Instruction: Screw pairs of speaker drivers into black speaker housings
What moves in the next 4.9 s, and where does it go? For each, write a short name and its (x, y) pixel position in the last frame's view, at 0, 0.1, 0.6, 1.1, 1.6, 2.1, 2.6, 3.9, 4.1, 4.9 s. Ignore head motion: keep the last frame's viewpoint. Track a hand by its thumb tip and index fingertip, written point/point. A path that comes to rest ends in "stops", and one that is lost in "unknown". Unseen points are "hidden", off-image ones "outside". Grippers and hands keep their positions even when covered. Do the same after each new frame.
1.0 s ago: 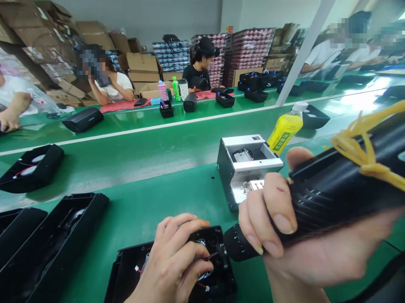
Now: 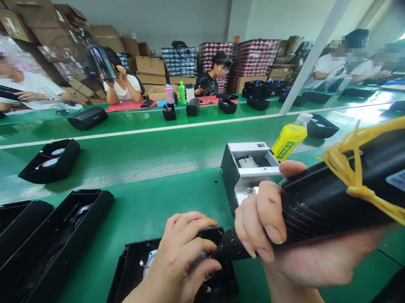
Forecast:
black electric screwdriver with yellow cord: (329, 195) (324, 195) (259, 178) (242, 178) (224, 190) (215, 203) outside (233, 181) (223, 182) (209, 185)
left hand: (216, 259)/(215, 249) (218, 269)/(213, 239) outside/(200, 252) (191, 291)/(200, 253) (184, 286)/(202, 254) (181, 288)/(203, 249) (208, 289)/(204, 254) outside/(212, 257) outside/(214, 256) outside/(211, 254)
right hand: (401, 199)/(295, 167) (398, 204)/(286, 167) (286, 192)/(225, 170) (259, 187)/(219, 209) (241, 208)/(203, 222) (225, 214)/(189, 211) unknown

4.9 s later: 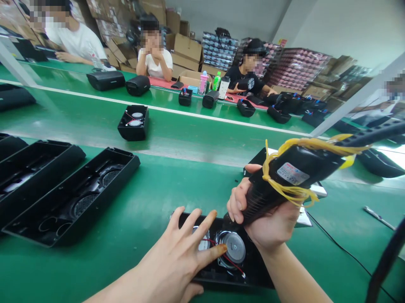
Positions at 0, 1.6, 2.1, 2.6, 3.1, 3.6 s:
black electric screwdriver with yellow cord: (282, 181) outside outside outside (312, 176) (257, 174)

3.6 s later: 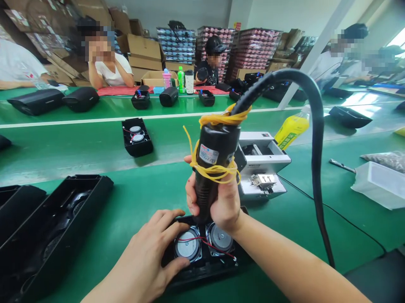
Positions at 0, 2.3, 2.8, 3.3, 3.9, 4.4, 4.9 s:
black electric screwdriver with yellow cord: (212, 164) outside (366, 134) (360, 147) (161, 169) (158, 175) (157, 179)
right hand: (229, 170)/(187, 162) outside/(342, 118) outside/(315, 126) unknown

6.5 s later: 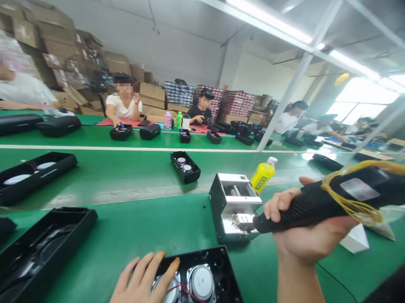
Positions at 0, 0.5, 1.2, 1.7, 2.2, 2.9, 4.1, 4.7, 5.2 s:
black electric screwdriver with yellow cord: (326, 200) (302, 193) (320, 215) (265, 229) (247, 229) (247, 250) (294, 198) (258, 225) (217, 257)
right hand: (366, 212)/(297, 181) (320, 201)/(280, 182) (374, 225)/(301, 188) (291, 237)/(243, 211) (269, 239)/(226, 215) (245, 245)/(217, 242) (319, 200)/(272, 189) unknown

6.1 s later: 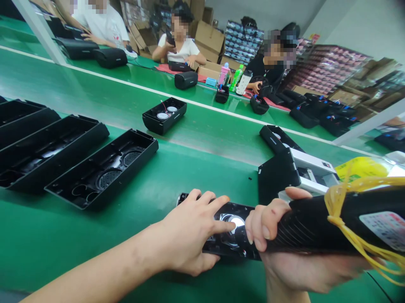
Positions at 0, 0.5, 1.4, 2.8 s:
black electric screwdriver with yellow cord: (326, 226) (336, 256) outside hidden
left hand: (219, 258)/(234, 230) (223, 261)/(235, 235) (202, 251)/(231, 233) (187, 241)/(212, 222)
right hand: outside/(292, 192) (309, 249)/(278, 222) unknown

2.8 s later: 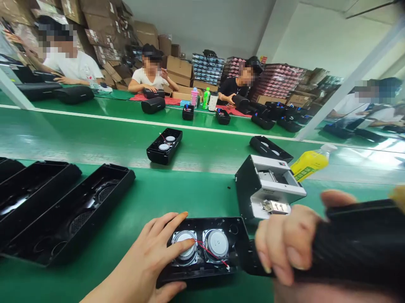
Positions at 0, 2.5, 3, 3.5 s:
black electric screwdriver with yellow cord: (348, 248) (382, 196) (376, 198) outside
right hand: outside/(331, 199) outside/(344, 178) outside/(334, 174) unknown

